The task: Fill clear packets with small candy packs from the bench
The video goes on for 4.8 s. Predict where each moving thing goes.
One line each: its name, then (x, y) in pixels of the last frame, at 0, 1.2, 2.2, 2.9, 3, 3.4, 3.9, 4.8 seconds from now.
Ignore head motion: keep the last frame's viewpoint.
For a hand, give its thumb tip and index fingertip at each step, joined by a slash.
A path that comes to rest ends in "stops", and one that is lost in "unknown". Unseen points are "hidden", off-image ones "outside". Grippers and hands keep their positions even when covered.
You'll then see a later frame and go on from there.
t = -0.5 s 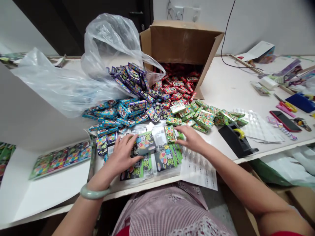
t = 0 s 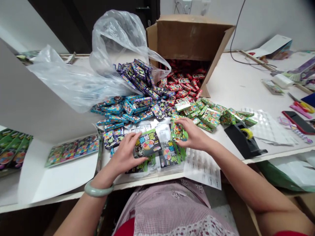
clear packet with black and green printed front: (147, 144) (155, 151) (151, 147) (142, 147) (139, 147) (146, 147) (150, 149) (142, 149)
small red candy pack: hidden hidden hidden hidden (171, 97) (173, 132) (171, 135) hidden
left hand: (146, 156)/(143, 132) (152, 166)/(150, 139) (149, 158)/(146, 137) (140, 158)/(135, 136) (139, 157)/(132, 135) (145, 159)/(139, 136) (147, 162)/(143, 137) (143, 162)/(137, 138)
right hand: (177, 141)/(173, 123) (170, 163)/(159, 135) (159, 138)/(158, 125) (170, 100)/(170, 101) (172, 100)/(172, 98) (166, 123)/(169, 120) (173, 141)/(165, 124) (161, 119)/(160, 116)

